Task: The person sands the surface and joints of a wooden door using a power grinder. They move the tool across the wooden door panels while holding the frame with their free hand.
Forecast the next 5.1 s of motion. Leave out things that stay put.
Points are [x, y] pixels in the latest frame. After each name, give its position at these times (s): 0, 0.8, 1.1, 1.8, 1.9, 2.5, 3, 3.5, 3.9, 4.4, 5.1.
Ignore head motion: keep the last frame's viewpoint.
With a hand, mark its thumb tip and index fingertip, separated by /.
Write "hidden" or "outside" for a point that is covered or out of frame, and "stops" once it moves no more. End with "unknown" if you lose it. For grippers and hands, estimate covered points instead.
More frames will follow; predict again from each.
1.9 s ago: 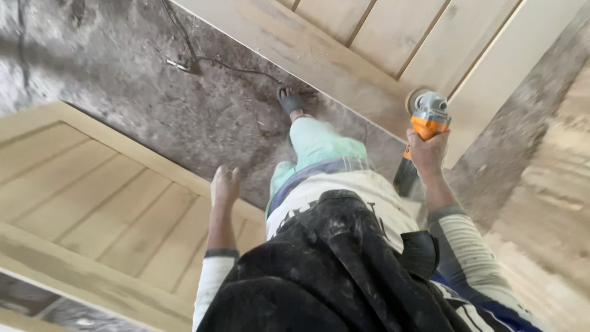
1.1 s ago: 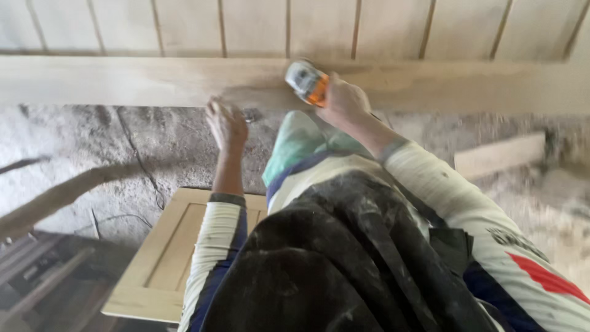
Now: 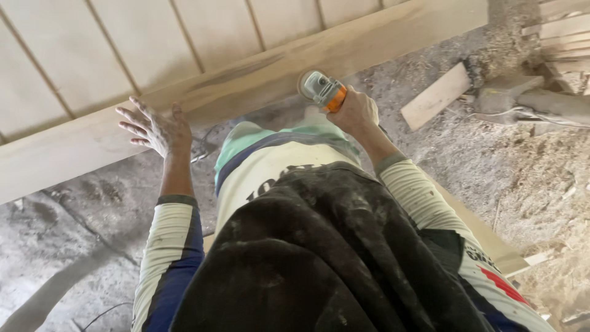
orange and grey angle grinder: [334, 97] [470, 42] [460, 21] [268, 72] [228, 88] [270, 101] [387, 68] [498, 17] [493, 5] [358, 32] [217, 93]
left hand: [178, 104]/[128, 97] [286, 101]/[250, 81] [249, 104]/[212, 86] [141, 132]/[109, 120] [125, 142]/[95, 136] [139, 121]/[117, 113] [279, 87]/[234, 59] [305, 78]/[245, 53] [307, 76]/[246, 55] [250, 97]/[204, 79] [129, 123]/[103, 117]
right hand: [330, 114]/[343, 97] [456, 47]/[469, 38] [445, 35]/[454, 33] [266, 91]/[275, 70] [234, 106]/[240, 84] [268, 118]/[281, 96] [379, 80]/[394, 65] [480, 20]/[488, 23] [476, 13]/[485, 12] [351, 50]/[366, 31] [221, 110]/[226, 85]

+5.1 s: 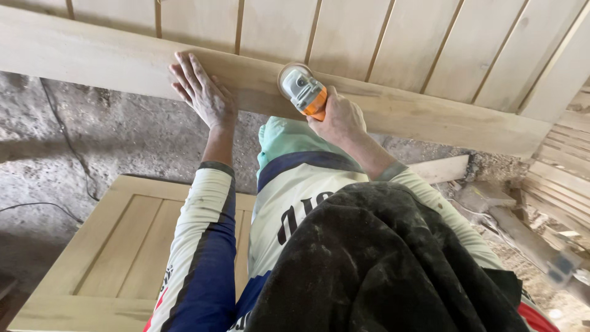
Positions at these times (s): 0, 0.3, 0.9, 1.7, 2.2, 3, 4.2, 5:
orange and grey angle grinder: [314, 101] [325, 107] [352, 109] [415, 121] [453, 132] [514, 148] [438, 129] [314, 106]
left hand: [210, 73]/[189, 52] [211, 75]/[190, 54] [231, 69]/[195, 55] [302, 74]/[265, 59] [340, 83]/[306, 70] [344, 87]/[306, 85] [275, 89]/[243, 69] [215, 69]/[174, 53]
right hand: [309, 118]/[325, 99] [318, 120]/[338, 100] [347, 125]/[365, 105] [407, 136]/[426, 121] [447, 146]/[463, 133] [502, 158]/[516, 148] [427, 141]/[444, 133] [311, 123]/[327, 106]

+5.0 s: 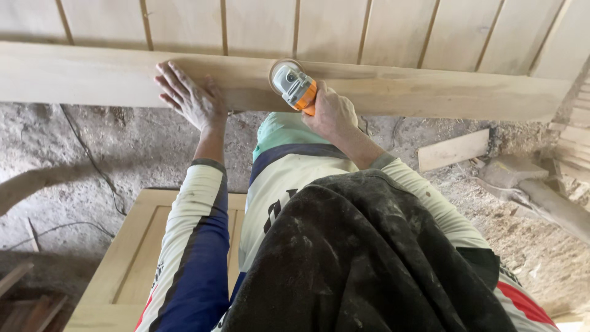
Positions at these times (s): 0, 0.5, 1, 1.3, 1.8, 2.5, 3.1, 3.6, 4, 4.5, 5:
orange and grey angle grinder: [305, 95] [338, 102] [372, 105] [392, 107] [427, 112] [468, 118] [514, 120] [558, 126] [528, 137] [382, 104] [310, 103]
left hand: [206, 73]/[166, 64] [205, 71]/[166, 61] [203, 71]/[166, 62] [213, 64]/[171, 64] [266, 62]/[223, 56] [293, 61]/[249, 58] [302, 58]/[261, 57] [359, 68]/[313, 61] [349, 95]/[334, 54] [221, 71]/[173, 49] [214, 73]/[166, 52]
right hand: [304, 113]/[318, 93] [331, 117]/[350, 101] [361, 118]/[381, 109] [377, 122]/[402, 111] [414, 123]/[435, 117] [453, 126]/[477, 121] [498, 127]/[523, 122] [539, 130]/[565, 124] [515, 134]/[538, 130] [368, 114]/[393, 100] [299, 116]/[324, 101]

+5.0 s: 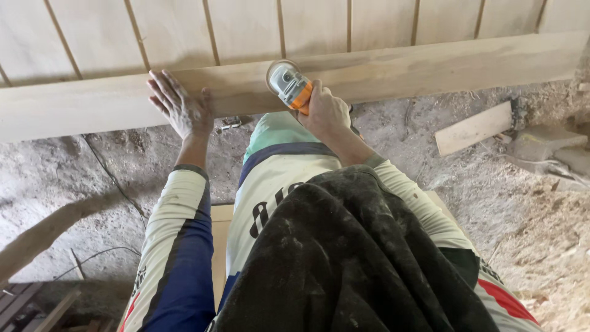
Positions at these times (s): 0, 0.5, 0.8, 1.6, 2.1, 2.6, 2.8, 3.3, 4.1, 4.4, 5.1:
orange and grey angle grinder: [301, 97] [341, 103] [362, 99] [438, 99] [341, 83] [306, 114] [318, 124] [366, 118] [462, 112] [502, 110] [479, 87]
left hand: [206, 84]/[160, 72] [208, 84]/[162, 70] [207, 85]/[160, 70] [207, 85]/[161, 70] [208, 83]/[162, 71] [207, 85]/[162, 72] [207, 85]/[161, 72] [208, 78]/[164, 71] [294, 74]/[247, 57] [296, 75]/[251, 55] [277, 88]/[239, 62]
right hand: [293, 111]/[315, 93] [336, 120]/[357, 102] [353, 116]/[376, 99] [422, 109]/[456, 95] [331, 98]/[356, 80] [307, 129]/[320, 107] [318, 141]/[329, 118] [361, 136]/[380, 116] [448, 124]/[477, 112] [483, 120]/[514, 110] [459, 109]/[486, 87]

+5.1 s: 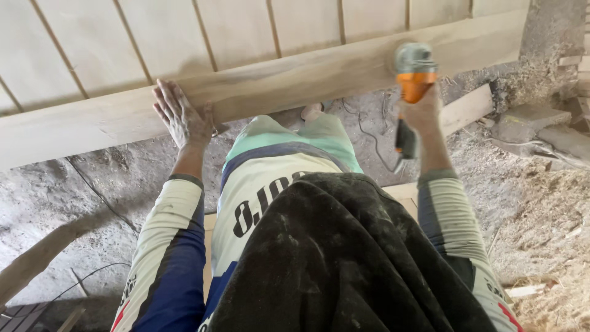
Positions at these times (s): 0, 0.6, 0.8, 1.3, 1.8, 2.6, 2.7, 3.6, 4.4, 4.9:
orange and grey angle grinder: [416, 80] [226, 121] [240, 124] [290, 119] [344, 108] [441, 91] [455, 89] [372, 83] [365, 96] [424, 89]
left hand: [211, 101]/[167, 80] [146, 102]/[106, 92] [147, 101]/[106, 92] [148, 100]/[105, 93] [166, 86]/[126, 86] [222, 71]/[182, 73] [230, 71]/[190, 72] [236, 97]/[201, 69] [221, 91]/[192, 69] [254, 81]/[221, 65]
right hand: [399, 104]/[424, 79] [234, 140]/[242, 115] [249, 147]/[254, 120] [292, 142]/[303, 120] [342, 130]/[356, 108] [431, 113]/[455, 92] [442, 110]/[469, 88] [363, 102]/[382, 82] [364, 119]/[378, 94] [415, 112]/[436, 90]

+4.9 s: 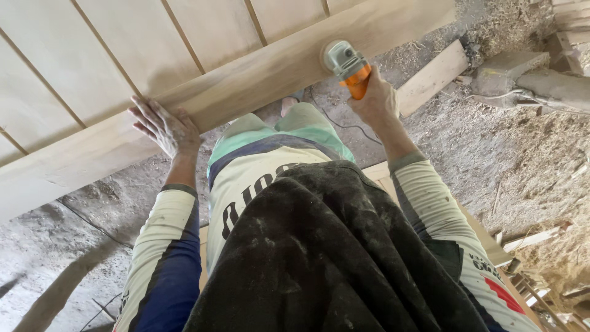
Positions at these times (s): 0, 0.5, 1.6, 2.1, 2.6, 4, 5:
orange and grey angle grinder: [355, 75] [425, 44] [193, 153] [295, 119] [395, 76] [247, 104] [235, 133]
left hand: [181, 105]/[142, 96] [216, 100]/[171, 91] [107, 148]/[68, 146] [203, 127]/[160, 102] [253, 105]/[202, 82] [176, 135]/[144, 121] [135, 152]/[100, 147]
right hand: [351, 100]/[367, 73] [413, 71]/[438, 43] [211, 171]/[204, 143] [296, 141]/[303, 112] [387, 97]/[406, 71] [263, 124]/[259, 94] [247, 154]/[249, 128]

